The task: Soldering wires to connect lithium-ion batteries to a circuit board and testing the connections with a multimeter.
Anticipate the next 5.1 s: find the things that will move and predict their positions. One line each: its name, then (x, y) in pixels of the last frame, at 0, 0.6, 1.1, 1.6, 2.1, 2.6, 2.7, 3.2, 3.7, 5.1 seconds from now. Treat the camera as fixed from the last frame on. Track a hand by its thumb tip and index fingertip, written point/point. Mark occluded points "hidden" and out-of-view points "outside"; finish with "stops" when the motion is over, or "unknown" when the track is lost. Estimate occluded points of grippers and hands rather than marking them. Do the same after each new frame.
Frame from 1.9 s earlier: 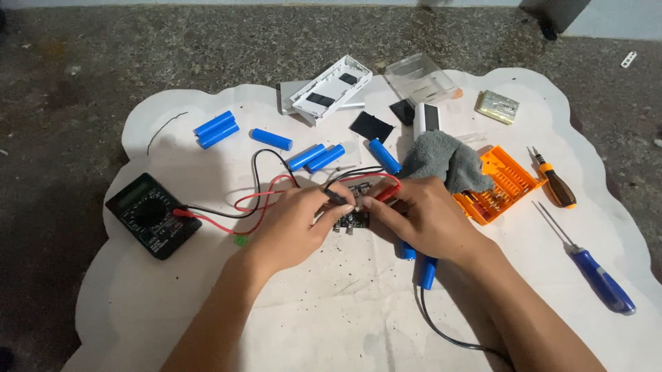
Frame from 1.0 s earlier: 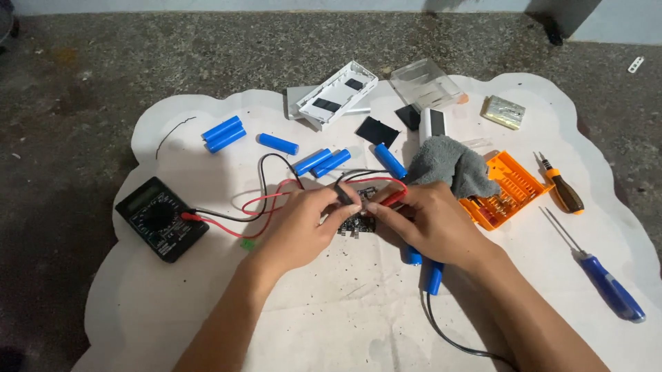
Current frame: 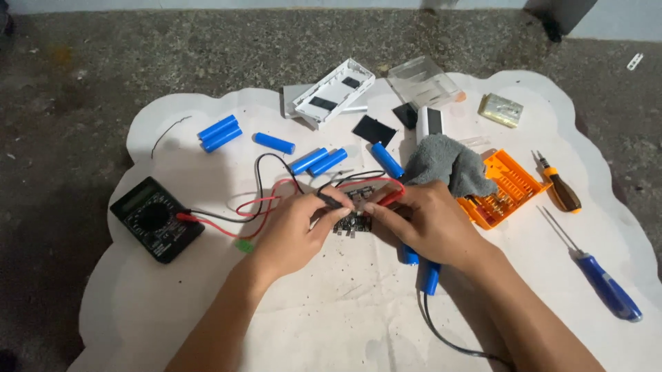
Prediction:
black multimeter probe: (331, 202) (330, 202) (330, 201) (332, 203) (304, 190) (305, 187) (318, 197) (318, 184) (332, 192) (333, 187)
red multimeter probe: (389, 198) (386, 196) (388, 198) (388, 197) (393, 194) (393, 196) (392, 197) (389, 198) (384, 189) (387, 184)
left hand: (345, 209)/(353, 205) (344, 212)/(351, 211) (343, 210)/(352, 208) (344, 208)/(354, 210) (320, 204)/(326, 200) (320, 200)/(329, 196) (328, 205)/(337, 204) (333, 190)/(339, 190) (349, 202)/(352, 195) (348, 199)/(350, 196)
right hand: (369, 208)/(369, 205) (367, 209)/(365, 204) (367, 210)/(370, 207) (367, 210)/(369, 207) (369, 204)/(367, 202) (370, 209)/(365, 211) (371, 208)/(366, 210) (368, 213)/(359, 209) (366, 203)/(370, 192) (369, 199)/(371, 191)

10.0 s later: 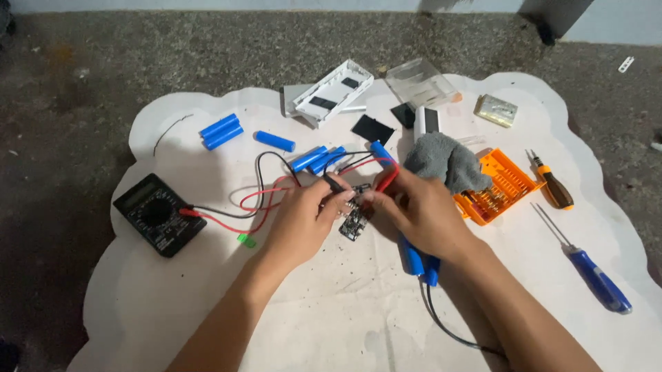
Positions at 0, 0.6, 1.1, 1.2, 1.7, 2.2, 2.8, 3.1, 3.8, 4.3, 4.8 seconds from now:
black multimeter probe: (334, 184) (332, 187) (341, 197) (336, 194) (342, 199) (338, 194) (339, 195) (336, 192) (327, 186) (328, 187) (325, 191)
red multimeter probe: (385, 182) (385, 186) (384, 185) (383, 184) (383, 187) (384, 185) (384, 187) (384, 189) (393, 206) (396, 208) (396, 211)
right hand: (365, 206)/(371, 195) (370, 202)/(375, 193) (368, 202)/(374, 191) (368, 202)/(374, 191) (367, 201)/(375, 190) (367, 202)/(374, 189) (366, 203)/(374, 192) (365, 204)/(374, 195) (371, 217)/(375, 206) (375, 220)/(383, 212) (377, 216)/(386, 210)

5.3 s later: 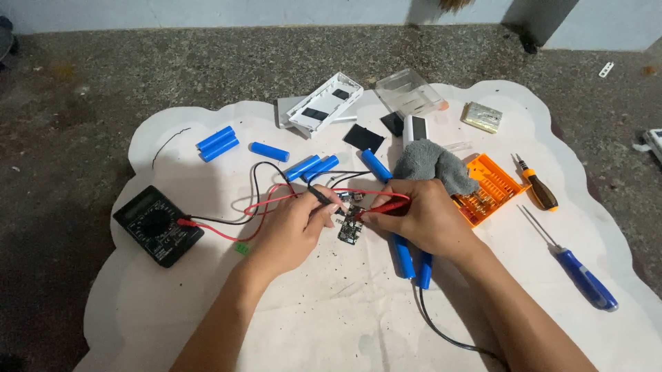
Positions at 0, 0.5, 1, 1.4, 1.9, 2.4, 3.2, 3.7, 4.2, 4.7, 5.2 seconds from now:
red multimeter probe: (387, 208) (372, 198) (375, 193) (372, 194) (373, 192) (374, 190) (373, 190) (372, 192) (371, 193) (370, 190) (370, 187)
right hand: (368, 219)/(373, 208) (356, 213)/(359, 205) (356, 210)/(359, 204) (354, 210)/(357, 204) (355, 208)/(358, 200) (355, 208)/(358, 200) (356, 206)/(360, 198) (354, 208)/(358, 201) (355, 205)/(358, 198) (352, 210)/(358, 206) (354, 203)/(358, 198)

